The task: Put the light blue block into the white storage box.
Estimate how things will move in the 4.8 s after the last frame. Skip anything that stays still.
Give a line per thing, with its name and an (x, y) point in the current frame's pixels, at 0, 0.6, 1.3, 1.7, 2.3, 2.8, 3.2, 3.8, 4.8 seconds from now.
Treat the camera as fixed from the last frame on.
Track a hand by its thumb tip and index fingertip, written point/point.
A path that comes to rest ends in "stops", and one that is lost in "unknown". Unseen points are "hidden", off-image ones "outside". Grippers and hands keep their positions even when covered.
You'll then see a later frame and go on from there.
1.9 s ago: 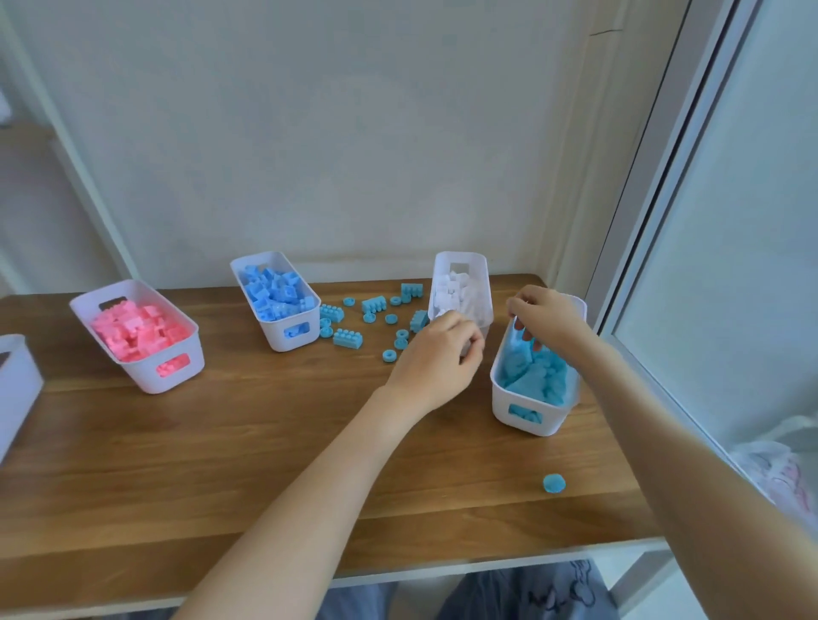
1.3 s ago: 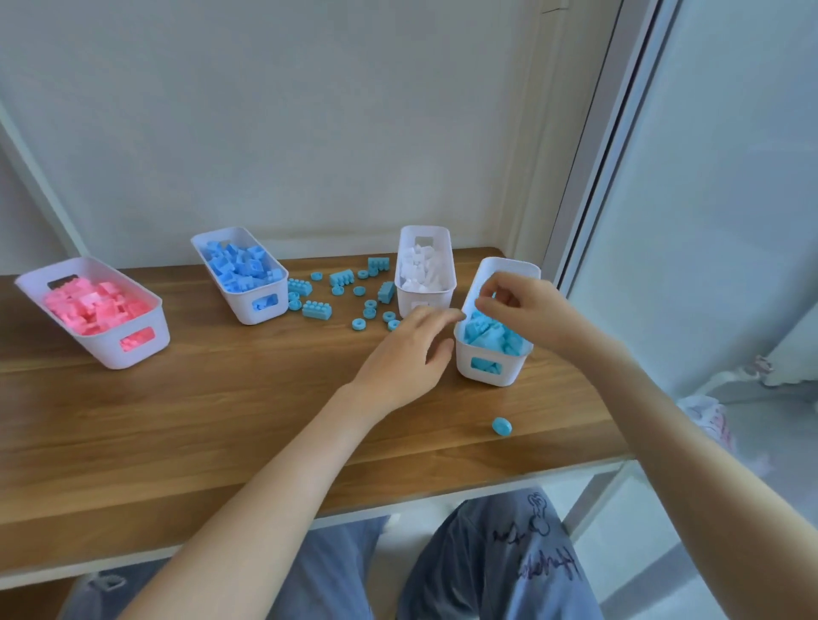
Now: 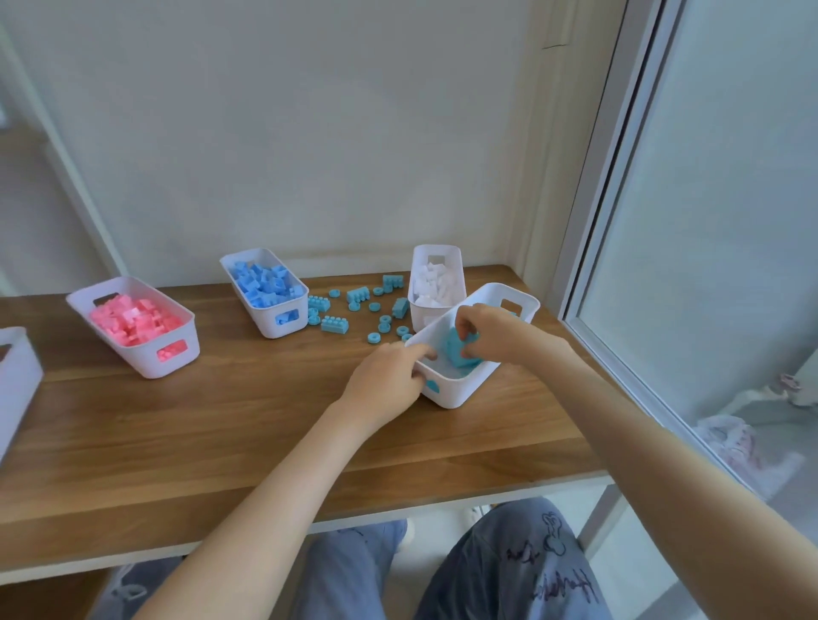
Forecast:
white box of darker blue blocks: (266, 293) (266, 293) (266, 293) (266, 293) (266, 293) (238, 293) (231, 294) (229, 301) (229, 301)
handful of light blue bricks: (325, 314) (325, 314) (325, 314) (325, 314) (325, 314) (322, 307) (315, 334) (332, 322) hidden
left hand: (416, 365)/(436, 343) (401, 372)/(420, 327) (404, 368)/(470, 351) (379, 335)/(401, 295) (280, 343)/(292, 296) (240, 321)/(233, 320) (262, 345)/(255, 313) (287, 355)/(295, 351) (313, 348)/(317, 330)
right hand: (463, 350)/(462, 336) (495, 297)/(493, 296) (462, 335)/(453, 332) (421, 278)/(413, 277) (317, 342)/(330, 299) (299, 317)/(307, 293) (293, 332)/(291, 316) (307, 316)/(311, 307) (314, 310)/(324, 282)

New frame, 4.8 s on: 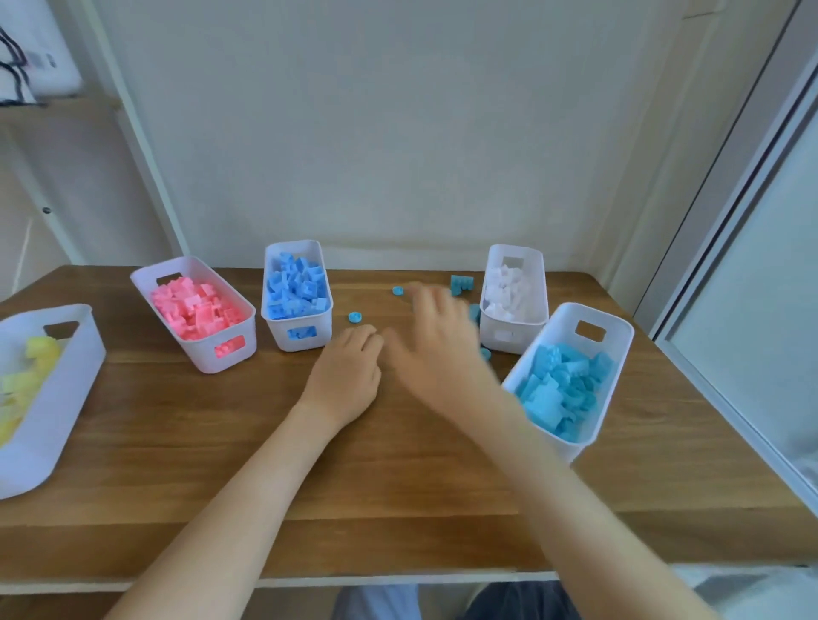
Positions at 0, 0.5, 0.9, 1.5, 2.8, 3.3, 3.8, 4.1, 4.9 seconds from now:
handful of small light blue pieces: hidden hidden (432, 329) (412, 355) hidden hidden hidden hidden hidden
handful of light blue bricks and rings: (426, 296) (426, 296) (426, 296) (426, 296) (426, 296) (426, 296) (426, 296) (425, 308) (406, 343)
light blue studded brick: hidden hidden (455, 302) (455, 302) (455, 302) (455, 302) (455, 302) (451, 301) (446, 348)
left hand: (380, 355)/(385, 334) (406, 325)/(392, 287) (410, 324)/(412, 312) (402, 349)/(397, 339) (456, 327)/(454, 301) (403, 331)/(389, 295) (443, 306)/(430, 278) (436, 308)/(422, 298) (421, 334)/(403, 335)
right hand: (396, 321)/(408, 288) (419, 325)/(443, 292) (414, 338)/(421, 331) (391, 327)/(396, 352) (546, 306)/(538, 321) (407, 326)/(417, 304) (438, 323)/(456, 285) (439, 324)/(451, 293) (434, 330)/(442, 316)

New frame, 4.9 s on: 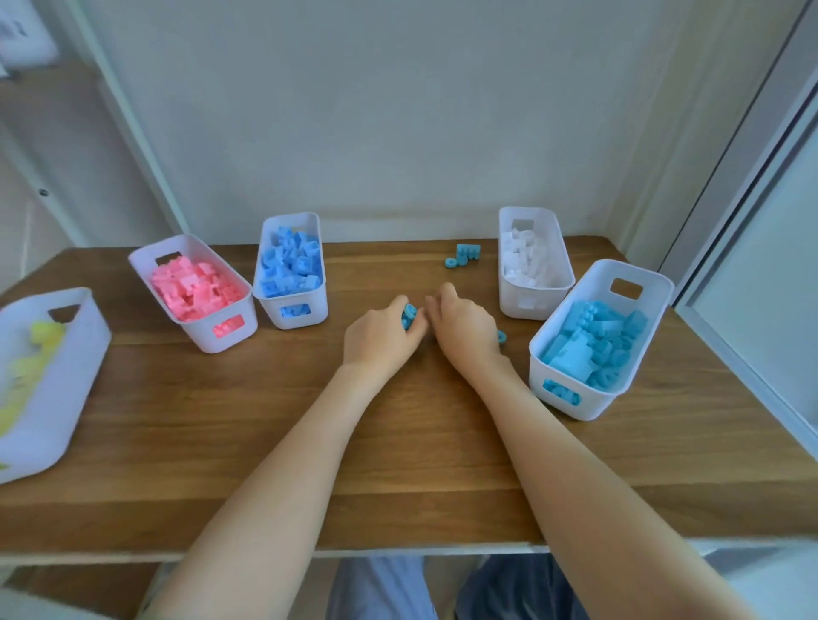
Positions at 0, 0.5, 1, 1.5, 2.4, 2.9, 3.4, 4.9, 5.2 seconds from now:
handful of light blue bricks and rings: (408, 316) (478, 259) (632, 313) hidden hidden hidden hidden hidden hidden
light blue studded brick: (450, 320) (533, 272) hidden hidden hidden hidden hidden hidden hidden
light blue brick with ring: (465, 253) (465, 253) (465, 253) (465, 253) (465, 253) (465, 253) (465, 253) (594, 287) hidden
left hand: (423, 306)/(405, 308) (487, 250)/(475, 281) (646, 316)/(624, 322) (613, 321)/(625, 299) (410, 331)/(413, 316) (415, 305)/(413, 283) (469, 264)/(463, 232) (622, 279)/(588, 280) (623, 332)/(615, 291)
right hand: (437, 302)/(446, 287) (544, 234)/(540, 256) (620, 284)/(603, 291) (632, 254)/(619, 268) (448, 325)/(463, 312) (437, 281)/(457, 284) (468, 270)/(493, 251) (619, 279)/(604, 271) (638, 286)/(610, 278)

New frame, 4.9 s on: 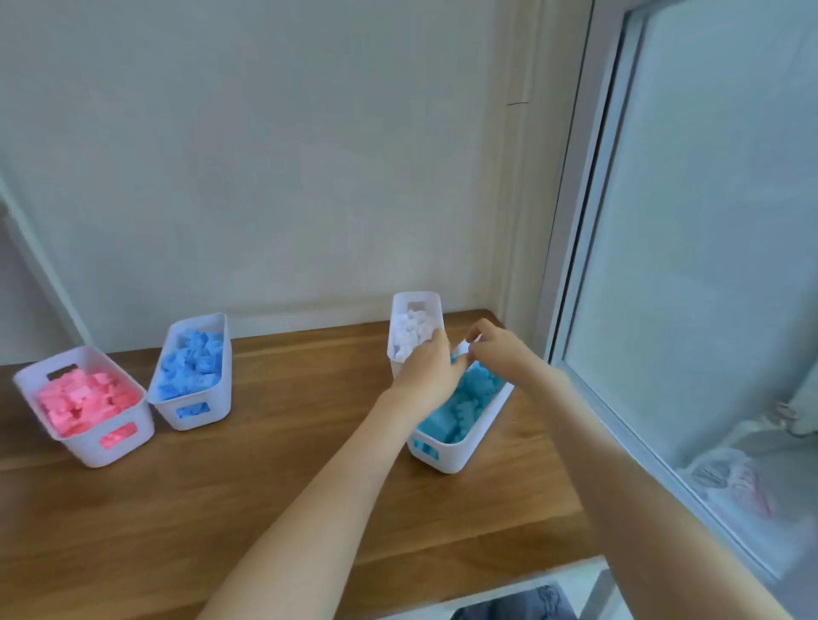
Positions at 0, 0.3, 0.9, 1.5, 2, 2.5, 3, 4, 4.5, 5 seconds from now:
white box of darker blue blocks: (193, 371) (193, 371) (193, 371) (193, 371) (193, 371) (188, 370) (175, 385) stops
white box of yellow blocks: outside outside outside outside outside outside outside (6, 478) outside outside
handful of yellow blocks: hidden hidden hidden hidden hidden (23, 482) (23, 482) (63, 476) outside hidden
few yellow blocks: hidden hidden hidden hidden hidden hidden hidden hidden (68, 477) (19, 512)
left hand: (471, 349)/(450, 352) (485, 392)/(477, 358) (366, 379)/(363, 359) (4, 491)/outside outside outside outside outside outside outside
right hand: (477, 348)/(469, 342) (492, 352)/(474, 347) (366, 347)/(345, 340) (112, 453)/(95, 407) (131, 422)/(140, 394) (133, 420)/(153, 394) (48, 500)/(40, 446) (70, 486)/(53, 450) outside outside/(17, 465)

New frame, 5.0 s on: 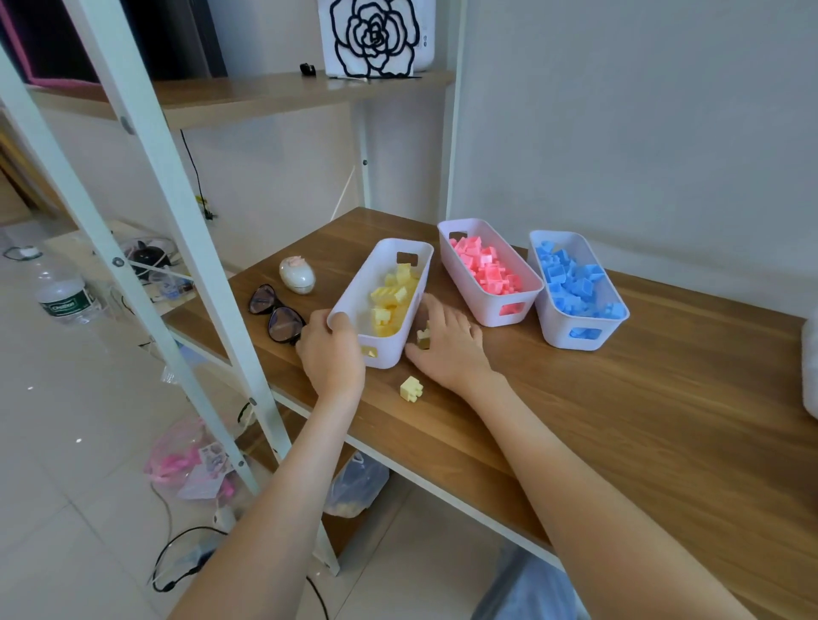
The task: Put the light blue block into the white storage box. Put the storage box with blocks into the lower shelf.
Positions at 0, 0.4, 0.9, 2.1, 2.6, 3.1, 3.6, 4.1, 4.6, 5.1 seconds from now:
white box of darker blue blocks: (576, 290) (576, 290) (576, 290) (576, 290) (596, 279) (729, 329) (748, 340) stops
white box of pink blocks: (489, 271) (489, 271) (489, 271) (489, 271) (499, 269) (613, 287) (629, 291) stops
white box of yellow blocks: (382, 302) (376, 302) (379, 301) (393, 298) (440, 271) (556, 289) (566, 282) stops
dark sunglasses: (276, 314) (276, 314) (276, 314) (276, 314) (276, 314) (276, 314) (276, 314) (276, 314) (274, 309) (329, 318)
few yellow blocks: (424, 335) (431, 296) hidden hidden hidden hidden hidden hidden hidden hidden
left hand: (334, 320)/(345, 320) (346, 316)/(346, 298) (352, 315)/(348, 294) (339, 319)/(339, 309) (429, 295)/(423, 281) (529, 287)/(537, 290) (505, 300)/(498, 287) (349, 331)/(304, 289) (316, 326)/(257, 301) (371, 333)/(315, 303)
right hand: (407, 338)/(421, 298) (425, 284)/(422, 284) (389, 322)/(386, 280) (505, 306)/(525, 259) (544, 299)/(535, 281) (634, 319)/(648, 314) (563, 329)/(576, 290) (430, 357)/(422, 331) (433, 359)/(424, 335) (432, 363)/(427, 340)

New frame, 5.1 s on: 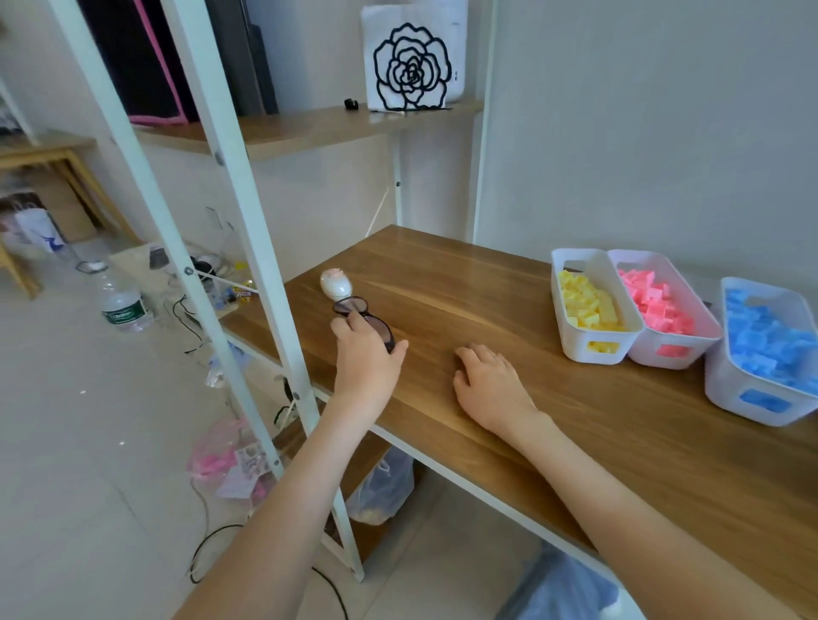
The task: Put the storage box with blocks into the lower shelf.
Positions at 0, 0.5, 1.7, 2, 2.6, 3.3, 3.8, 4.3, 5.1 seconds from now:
dark sunglasses: (366, 322) (396, 262) (359, 96) (362, 120) (352, 115) (343, 112) (343, 112) (343, 112) hidden
white egg-shaped case: (336, 284) (336, 284) (336, 284) (336, 284) (336, 284) (336, 284) (334, 282) (359, 282) (307, 93)
left hand: (403, 336)/(354, 308) (434, 273)/(377, 239) (366, 76)/(309, 40) (326, 24)/(298, 48) (326, 101)/(309, 65) (346, 310)/(324, 292) (336, 319)/(320, 307) (341, 320)/(329, 312) (326, 135)/(284, 59)
right hand: (457, 366)/(454, 345) (434, 288)/(420, 300) (371, 101)/(364, 113) (358, 121)/(351, 114) (364, 102)/(366, 116) (361, 270)/(351, 235) (332, 297)/(324, 272) (361, 296)/(359, 256) (298, 116)/(336, 82)

